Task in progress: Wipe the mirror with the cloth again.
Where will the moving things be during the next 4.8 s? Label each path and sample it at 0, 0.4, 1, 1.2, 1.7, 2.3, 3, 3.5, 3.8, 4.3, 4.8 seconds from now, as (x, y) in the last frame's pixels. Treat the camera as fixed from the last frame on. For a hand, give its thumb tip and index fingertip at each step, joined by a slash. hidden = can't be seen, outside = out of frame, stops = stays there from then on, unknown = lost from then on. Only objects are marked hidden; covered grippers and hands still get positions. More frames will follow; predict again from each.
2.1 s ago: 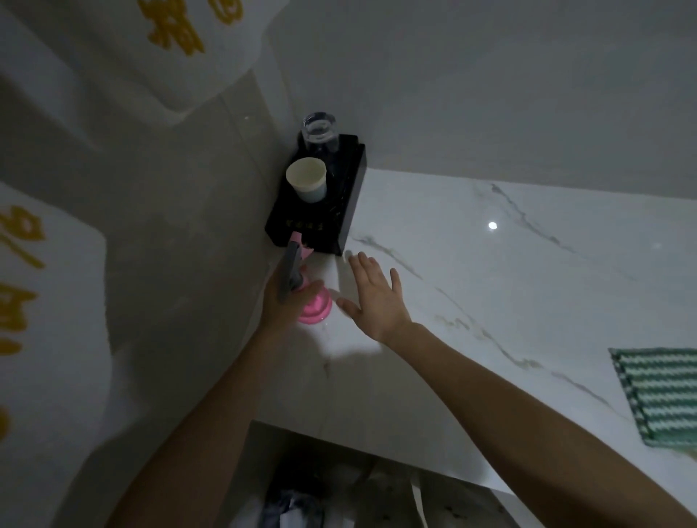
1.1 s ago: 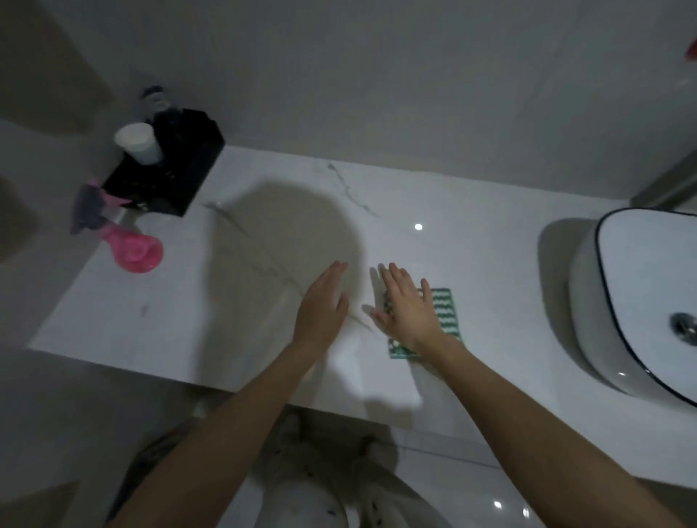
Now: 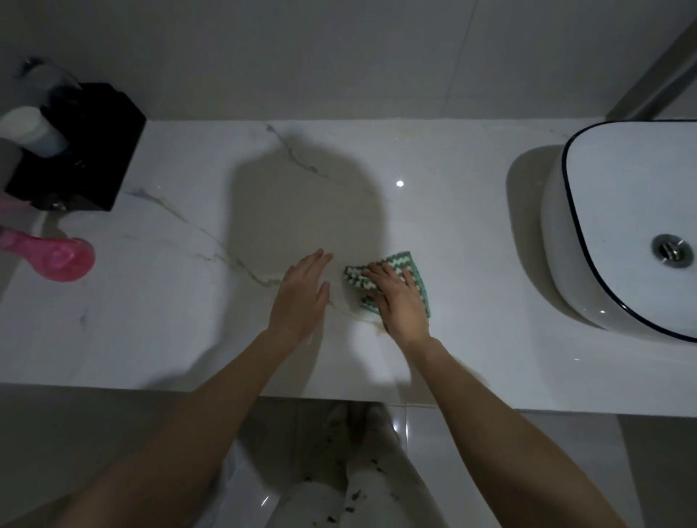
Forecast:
green and white zigzag cloth: (390, 284) (407, 169) hidden hidden hidden hidden hidden hidden outside outside hidden
left hand: (323, 282)/(328, 252) (336, 136)/(330, 95) unknown
right hand: (374, 289)/(366, 270) (419, 166)/(409, 158) unknown

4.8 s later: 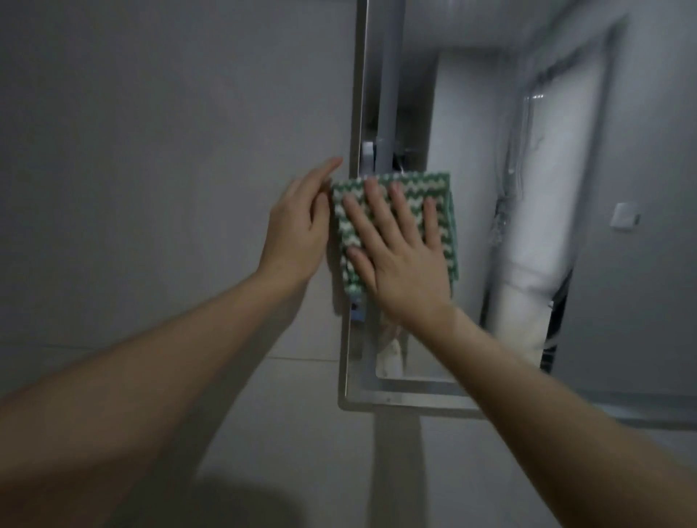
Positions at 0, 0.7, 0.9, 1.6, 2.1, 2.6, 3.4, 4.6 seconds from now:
green and white zigzag cloth: (394, 234) (379, 353) (390, 382) (491, 126) outside outside (492, 197) (539, 203)
left hand: (319, 191)/(334, 157) (317, 260)/(332, 234) (350, 304)/(349, 275) (392, 75)/(358, 55) outside outside (404, 176)/(353, 150) (466, 197)/(464, 141)
right hand: (350, 242)/(353, 193) (338, 366)/(339, 323) (348, 401)/(346, 364) (444, 133)/(449, 81) outside outside (448, 207)/(461, 156) (497, 211)/(507, 160)

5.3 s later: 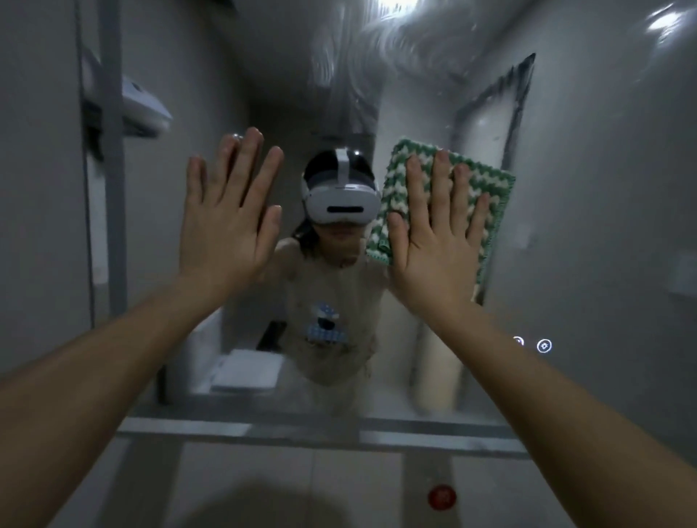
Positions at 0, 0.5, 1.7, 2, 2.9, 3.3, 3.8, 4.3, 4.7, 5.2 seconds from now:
green and white zigzag cloth: (441, 216) (344, 299) (346, 410) (315, 343) (457, 402) (405, 372) (629, 404) (608, 384) (505, 383) (595, 393)
left hand: (276, 199)/(270, 142) (272, 202)/(269, 146) (274, 205)/(270, 147) (272, 207)/(268, 147) (341, 290)/(353, 240) (332, 343)/(341, 297) (457, 342)/(464, 299) (456, 345)/(463, 302) (447, 344)/(451, 302) (452, 345)/(456, 302)
right hand: (399, 207)/(419, 161) (298, 302)/(314, 257) (304, 414)/(320, 371) (275, 332)/(303, 290) (432, 388)/(467, 357) (375, 382)/(374, 341) (588, 406)/(602, 369) (560, 375)/(597, 338) (466, 395)/(475, 354) (552, 395)/(567, 357)

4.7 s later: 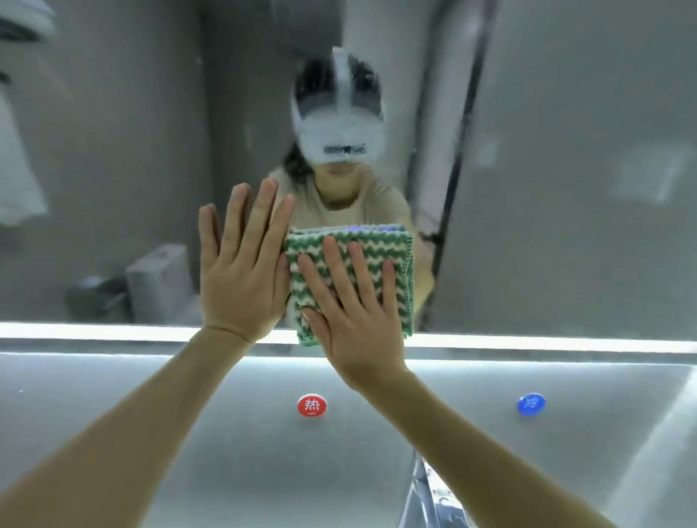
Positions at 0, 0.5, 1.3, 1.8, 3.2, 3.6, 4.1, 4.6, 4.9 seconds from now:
green and white zigzag cloth: (351, 284) (448, 290) (368, 342) (331, 253) (425, 135) (331, 34) outside outside outside
left hand: (284, 243)/(278, 190) (285, 242)/(281, 188) (290, 244)/(281, 189) (263, 233)/(271, 180) (205, 87)/(156, 12) (143, 40)/outside outside outside outside
right hand: (309, 299)/(311, 252) (410, 297)/(420, 251) (335, 353)/(332, 313) (287, 250)/(309, 198) (375, 137)/(384, 69) (268, 24)/outside outside outside outside

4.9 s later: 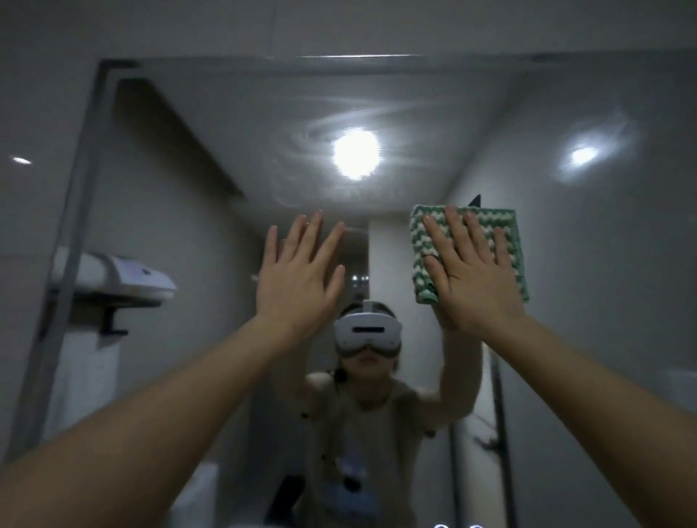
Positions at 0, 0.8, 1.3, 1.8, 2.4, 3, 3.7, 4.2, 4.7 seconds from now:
green and white zigzag cloth: (468, 255) (267, 175) (438, 175) (260, 117) (269, 92) (399, 95) (493, 151) (458, 301) (522, 406)
left hand: (344, 265)/(339, 221) (224, 217)/(203, 183) (360, 215)/(355, 171) (213, 185)/(208, 143) (218, 183)/(209, 141) (284, 169)/(274, 133) (395, 213)/(385, 171) (382, 344)/(379, 296) (451, 407)/(442, 354)
right hand: (429, 253)/(432, 209) (226, 174)/(223, 136) (401, 165)/(409, 126) (217, 107)/(226, 73) (227, 80)/(231, 49) (365, 85)/(372, 51) (458, 144)/(465, 107) (415, 302)/(422, 257) (479, 417)/(472, 366)

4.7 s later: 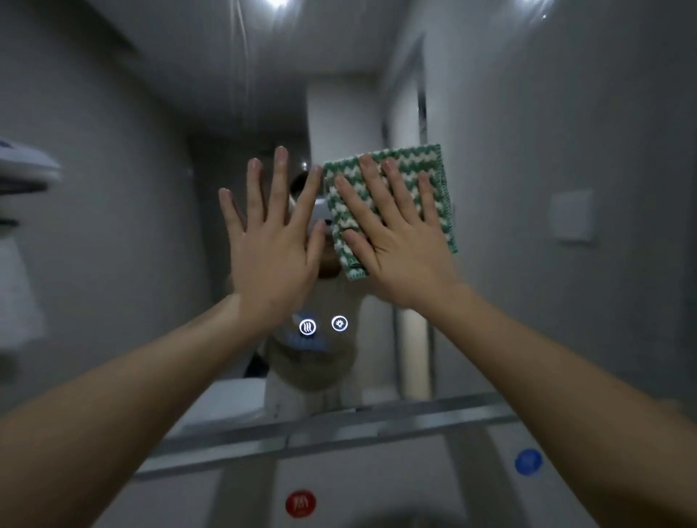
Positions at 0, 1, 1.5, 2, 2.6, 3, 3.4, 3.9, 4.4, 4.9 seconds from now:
green and white zigzag cloth: (391, 210) (443, 351) (516, 374) (539, 379) (461, 152) outside outside outside (521, 6) (538, 229)
left hand: (320, 218)/(310, 165) (365, 260)/(363, 204) (463, 284)/(455, 231) (455, 332)/(450, 283) (402, 160)/(365, 97) (364, 1)/outside outside outside (455, 104)/(438, 42) (479, 252)/(468, 196)
right hand: (348, 225)/(345, 177) (401, 358)/(410, 313) (482, 393)/(473, 354) (503, 393)/(494, 354) (415, 162)/(415, 107) outside outside outside (477, 8)/outside (498, 238)/(500, 193)

